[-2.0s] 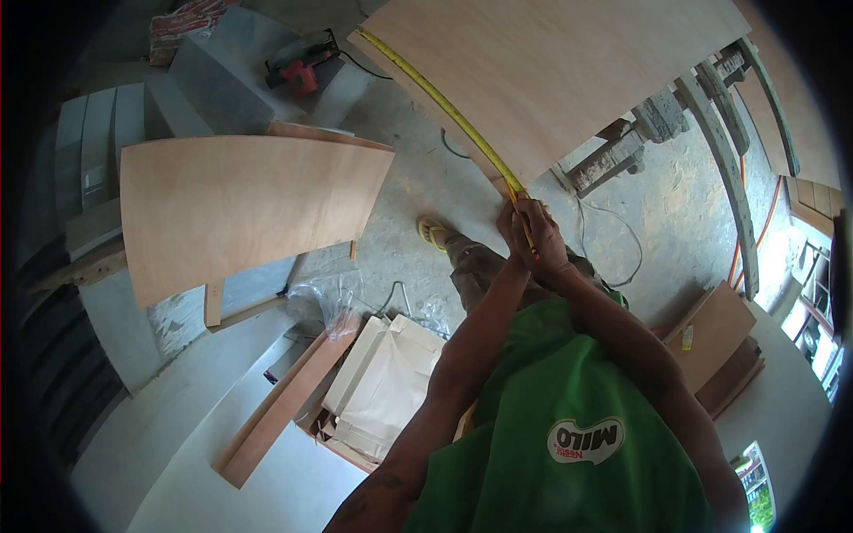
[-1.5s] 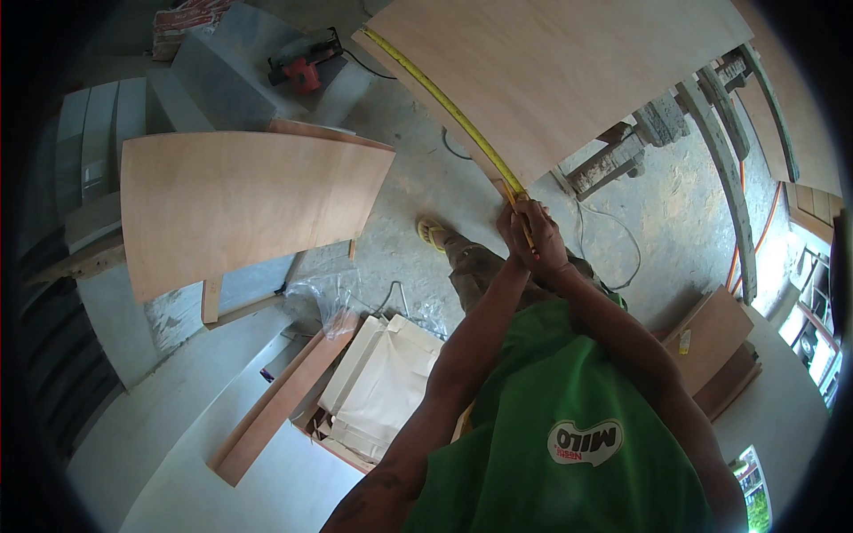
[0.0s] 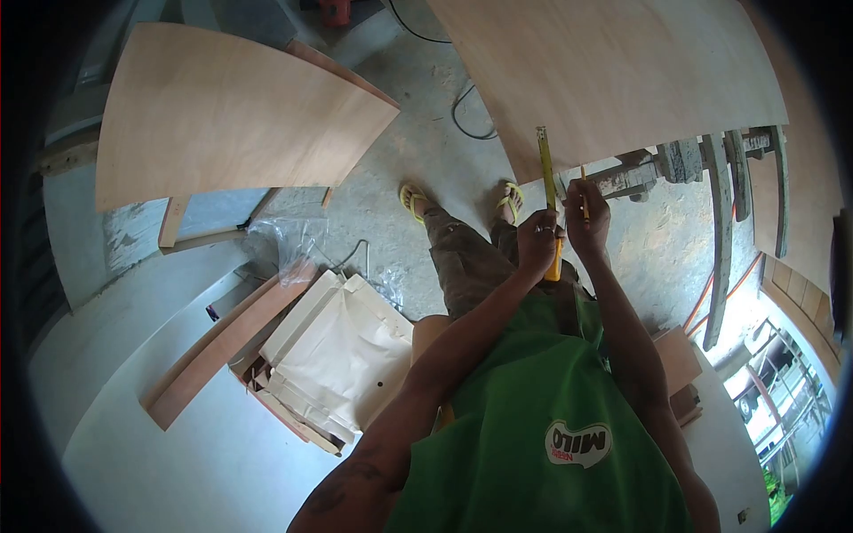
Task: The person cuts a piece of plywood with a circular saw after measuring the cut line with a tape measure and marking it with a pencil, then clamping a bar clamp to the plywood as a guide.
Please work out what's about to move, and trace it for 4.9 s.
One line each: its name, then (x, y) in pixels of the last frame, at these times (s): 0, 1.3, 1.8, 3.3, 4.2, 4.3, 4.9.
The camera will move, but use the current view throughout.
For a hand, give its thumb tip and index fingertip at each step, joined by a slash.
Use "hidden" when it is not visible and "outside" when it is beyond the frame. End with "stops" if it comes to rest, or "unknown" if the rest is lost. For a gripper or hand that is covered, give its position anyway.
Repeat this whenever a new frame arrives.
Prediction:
yellow-orange pencil: (584, 197) (555, 174) (556, 176) (556, 232) stops
left hand: (553, 210)/(561, 215) (539, 202)/(539, 185) stops
right hand: (574, 187)/(573, 186) (539, 184)/(543, 178) (542, 186)/(542, 174) (543, 213)/(547, 207) stops

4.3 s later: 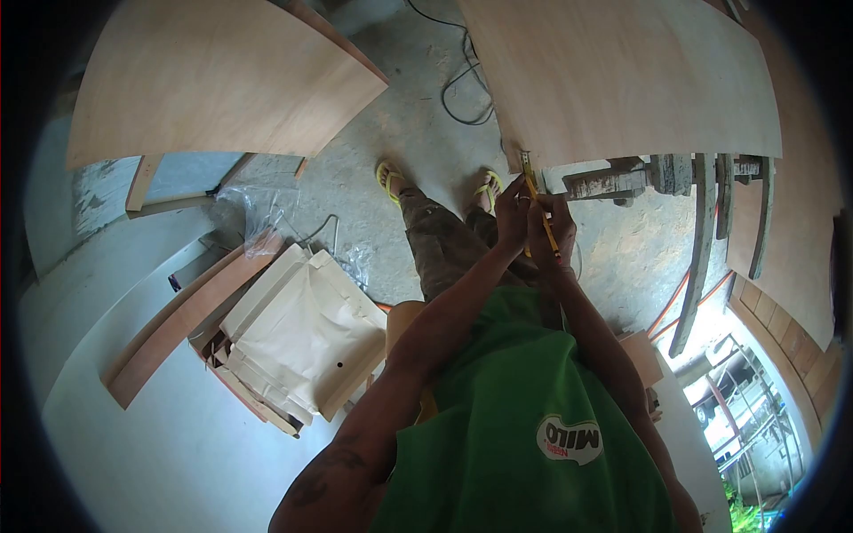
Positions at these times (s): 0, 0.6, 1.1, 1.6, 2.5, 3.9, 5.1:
yellow tape measure: (528, 248) (527, 248) (527, 248) (526, 249) (511, 262) (427, 274) (428, 288)
yellow-orange pencil: (546, 224) (546, 225) (545, 226) (547, 224) (560, 228) (645, 230) hidden
left hand: (527, 194)/(527, 174) (527, 190)/(525, 174) (526, 191)/(527, 173) (526, 190)/(530, 174) (525, 211)/(528, 217) (453, 250)/(457, 247) (459, 258)/(456, 255)
right hand: (537, 204)/(540, 201) (536, 204)/(539, 201) (535, 203)/(539, 201) (536, 202)/(539, 200) (546, 208)/(536, 212) (642, 195)/(628, 204) (660, 201)/(644, 205)

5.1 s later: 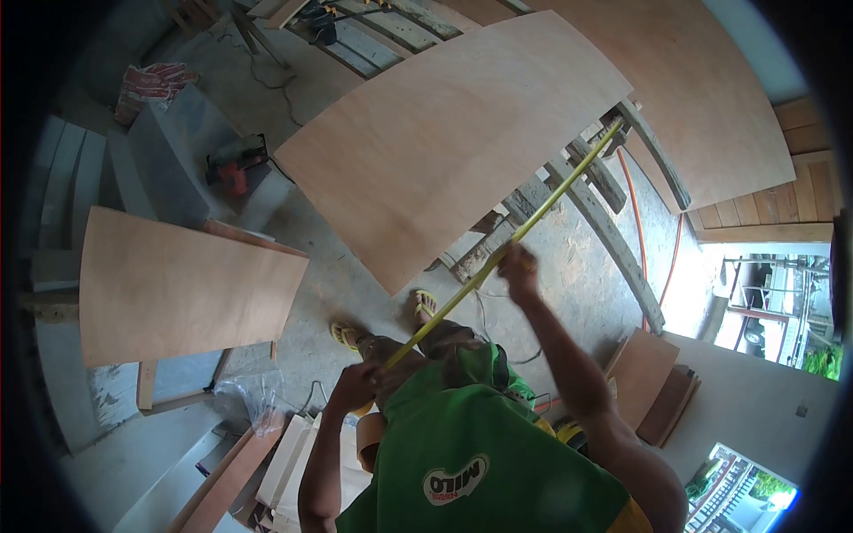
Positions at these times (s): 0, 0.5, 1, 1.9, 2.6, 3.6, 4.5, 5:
yellow tape measure: (363, 404) (373, 398) (401, 355) (385, 348) (385, 330) stops
yellow-orange pencil: hidden hidden hidden hidden (533, 257) (491, 198) (469, 210) (468, 210)
left hand: (379, 375)/(378, 374) (390, 365)/(390, 365) (424, 315)/(424, 323) (400, 307)/(399, 312) (395, 297)/(392, 299) (391, 295)/(386, 298) stops
right hand: (512, 240)/(503, 253) (578, 173)/(570, 175) (538, 186)/(531, 190) (518, 192)/(512, 200) (503, 242)/(504, 247) (468, 208)/(469, 207) (449, 233)/(452, 228) (449, 234)/(452, 230)

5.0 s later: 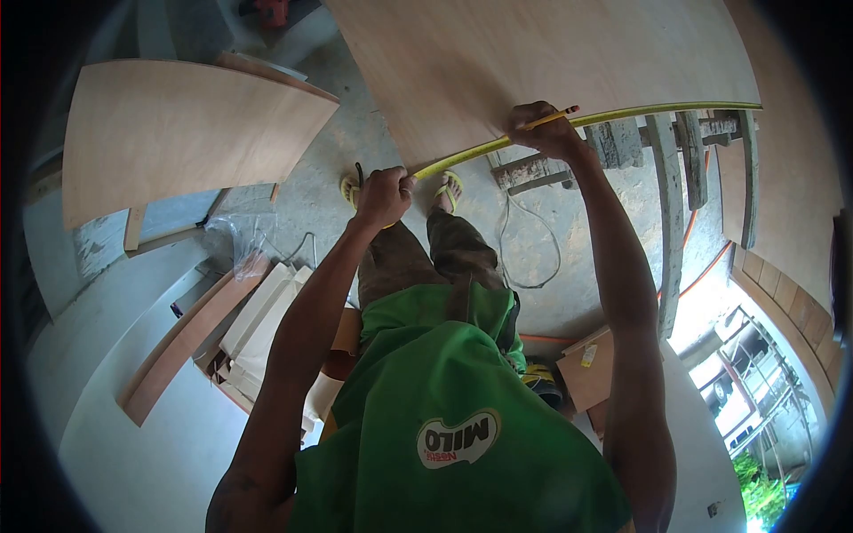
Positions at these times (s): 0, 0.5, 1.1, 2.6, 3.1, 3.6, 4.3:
yellow tape measure: (388, 219) (388, 219) (388, 219) (388, 220) (419, 253) (468, 250) (384, 249)
yellow-orange pencil: (548, 119) (548, 118) (550, 118) (562, 126) (650, 159) (681, 156) (536, 149)
left hand: (413, 178)/(403, 185) (413, 178)/(403, 184) (413, 179)/(404, 185) (413, 179)/(404, 183) (467, 213)/(465, 219) (513, 209)/(513, 212) (422, 202)/(418, 209)
right hand: (513, 136)/(518, 132) (513, 136)/(517, 131) (513, 134)/(518, 132) (527, 122)/(529, 122) (628, 142)/(613, 139) (662, 134)/(650, 129) (508, 157)/(497, 158)

